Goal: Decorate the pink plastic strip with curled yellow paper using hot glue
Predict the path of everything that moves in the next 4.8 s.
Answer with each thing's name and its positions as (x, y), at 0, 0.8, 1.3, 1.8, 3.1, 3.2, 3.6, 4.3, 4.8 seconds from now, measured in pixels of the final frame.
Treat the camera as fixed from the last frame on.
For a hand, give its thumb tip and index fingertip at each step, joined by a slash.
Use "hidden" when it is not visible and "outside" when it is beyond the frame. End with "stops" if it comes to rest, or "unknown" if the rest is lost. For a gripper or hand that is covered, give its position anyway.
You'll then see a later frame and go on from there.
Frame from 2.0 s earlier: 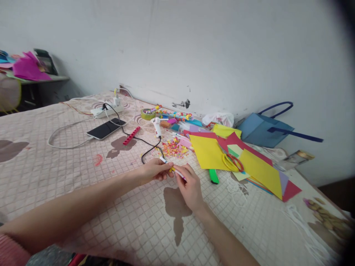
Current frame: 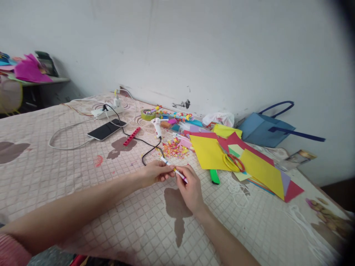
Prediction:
white marker pen: (174, 169) (169, 169) (175, 167) (174, 167) (172, 166) (172, 167) (177, 170) (191, 167) (192, 163)
curled yellow paper strip: (175, 169) (172, 170) (176, 165) (174, 166) (169, 162) (170, 164) (163, 151) (158, 156) (167, 171)
left hand: (178, 167)/(174, 174) (177, 166)/(171, 175) (177, 170)/(173, 169) (176, 167)/(171, 168) (174, 168)/(172, 160) (175, 171)/(173, 162) (169, 156)/(167, 151) (164, 147)/(167, 149) (168, 176)/(177, 160)
right hand: (180, 175)/(173, 170) (178, 175)/(174, 171) (180, 171)/(178, 172) (178, 172)/(177, 169) (179, 172)/(178, 175) (178, 174)/(177, 176) (180, 173)/(179, 176) (195, 168)/(194, 165) (181, 173)/(177, 168)

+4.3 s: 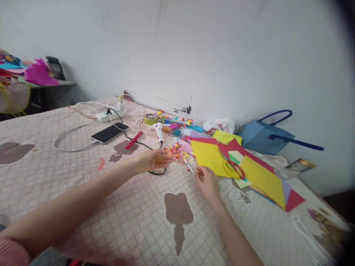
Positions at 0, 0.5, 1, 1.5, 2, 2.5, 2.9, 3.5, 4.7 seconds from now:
curled yellow paper strip: (159, 160) (168, 176) (170, 186) (169, 185) (170, 187) (179, 178) (176, 184) (171, 178) (178, 172)
left hand: (166, 152)/(169, 154) (170, 180)/(179, 165) (175, 194)/(185, 177) (174, 192)/(184, 177) (173, 194)/(183, 181) (176, 179)/(181, 169) (176, 176)/(176, 178) (177, 172)/(175, 175) (146, 138)/(144, 133)
right hand: (196, 173)/(195, 170) (182, 178)/(178, 173) (177, 183)/(172, 181) (184, 180)/(179, 177) (176, 183)/(173, 182) (186, 177)/(182, 177) (182, 180)/(177, 180) (177, 176)/(175, 175) (187, 166)/(186, 166)

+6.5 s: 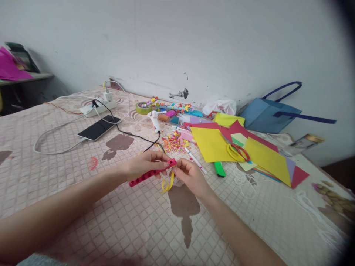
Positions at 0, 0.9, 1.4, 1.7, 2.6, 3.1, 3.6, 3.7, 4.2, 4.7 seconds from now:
curled yellow paper strip: (170, 181) (144, 150) (138, 146) (133, 157) (131, 160) stops
pink plastic strip with holes: (153, 173) (125, 156) (117, 152) (121, 153) (123, 156) stops
white hot glue gun: (154, 120) (154, 120) (154, 113) (164, 128) (164, 145) (163, 145) (162, 145) (163, 145) (162, 144) (161, 128)
left hand: (170, 166)/(172, 166) (139, 144)/(139, 144) (133, 140)/(137, 141) (133, 142)/(138, 143) (134, 144)/(139, 143) stops
right hand: (173, 169)/(174, 172) (160, 131)/(163, 130) (153, 120)/(155, 120) (160, 137)/(162, 143) (160, 156)/(165, 163) (159, 156)/(163, 163) (159, 156)/(161, 164) (159, 155)/(161, 163) (159, 155)/(162, 161) (158, 137)/(162, 143)

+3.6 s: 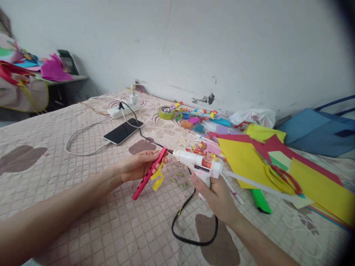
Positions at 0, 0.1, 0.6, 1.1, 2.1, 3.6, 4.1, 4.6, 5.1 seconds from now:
curled yellow paper strip: (158, 177) (158, 177) (157, 178) (158, 178) (162, 172) (167, 168) (168, 168) (168, 166) (170, 159)
white hot glue gun: (199, 166) (199, 166) (200, 165) (193, 141) (176, 131) stops
right hand: (192, 178)/(193, 187) (193, 177)/(192, 185) (193, 177)/(193, 183) (187, 150)/(190, 157) (163, 163)/(167, 172) (171, 162)/(172, 165) (170, 158)/(170, 163) (171, 159)/(171, 164) (169, 158)/(170, 160)

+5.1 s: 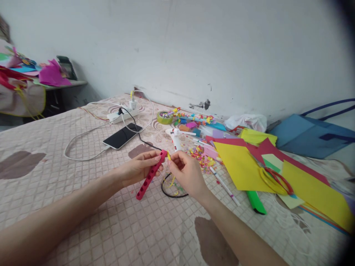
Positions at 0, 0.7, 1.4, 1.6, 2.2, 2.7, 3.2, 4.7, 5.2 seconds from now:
curled yellow paper strip: (170, 163) (170, 158) (170, 157) (170, 157) (170, 157) (169, 158) (169, 158) (165, 159) (160, 151)
pink plastic strip with holes: (151, 175) (152, 175) (152, 175) (152, 175) (152, 175) (152, 175) (151, 175) (148, 166) (148, 160)
left hand: (160, 159)/(164, 157) (161, 160)/(165, 157) (162, 159)/(165, 156) (162, 159)/(165, 156) (162, 160)/(165, 156) (162, 159)/(165, 156) (162, 159)/(165, 156) (156, 151)/(157, 149) (154, 145)/(155, 143)
right hand: (169, 162)/(170, 164) (172, 157)/(171, 153) (172, 159)/(168, 156) (172, 159)/(167, 155) (172, 159)/(167, 151) (172, 161)/(165, 152) (170, 162)/(165, 152) (167, 168)/(165, 158) (167, 168)/(165, 160)

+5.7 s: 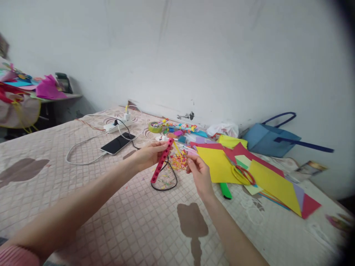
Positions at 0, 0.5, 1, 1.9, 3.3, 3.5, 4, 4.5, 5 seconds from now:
curled yellow paper strip: (177, 150) (187, 145) (176, 144) hidden (176, 150) (176, 150) (181, 156) (179, 152) (180, 157)
pink plastic strip with holes: (162, 160) (176, 160) (173, 161) (183, 153) (183, 156) (183, 156) (179, 157) (178, 159) (179, 161)
left hand: (169, 146)/(170, 146) (178, 145)/(180, 144) (172, 146)/(172, 145) (175, 154)/(175, 155) (178, 159)/(176, 160) (177, 157)/(173, 159) (179, 161)/(178, 160) (180, 163)/(179, 162) (182, 165)/(181, 163)
right hand: (189, 160)/(186, 158) (203, 161)/(200, 162) (174, 178)/(173, 182) (180, 173)/(178, 176) (182, 172)/(183, 177) (182, 172)/(179, 176) (179, 175)/(176, 178) (187, 167)/(185, 172) (187, 169)/(189, 172)

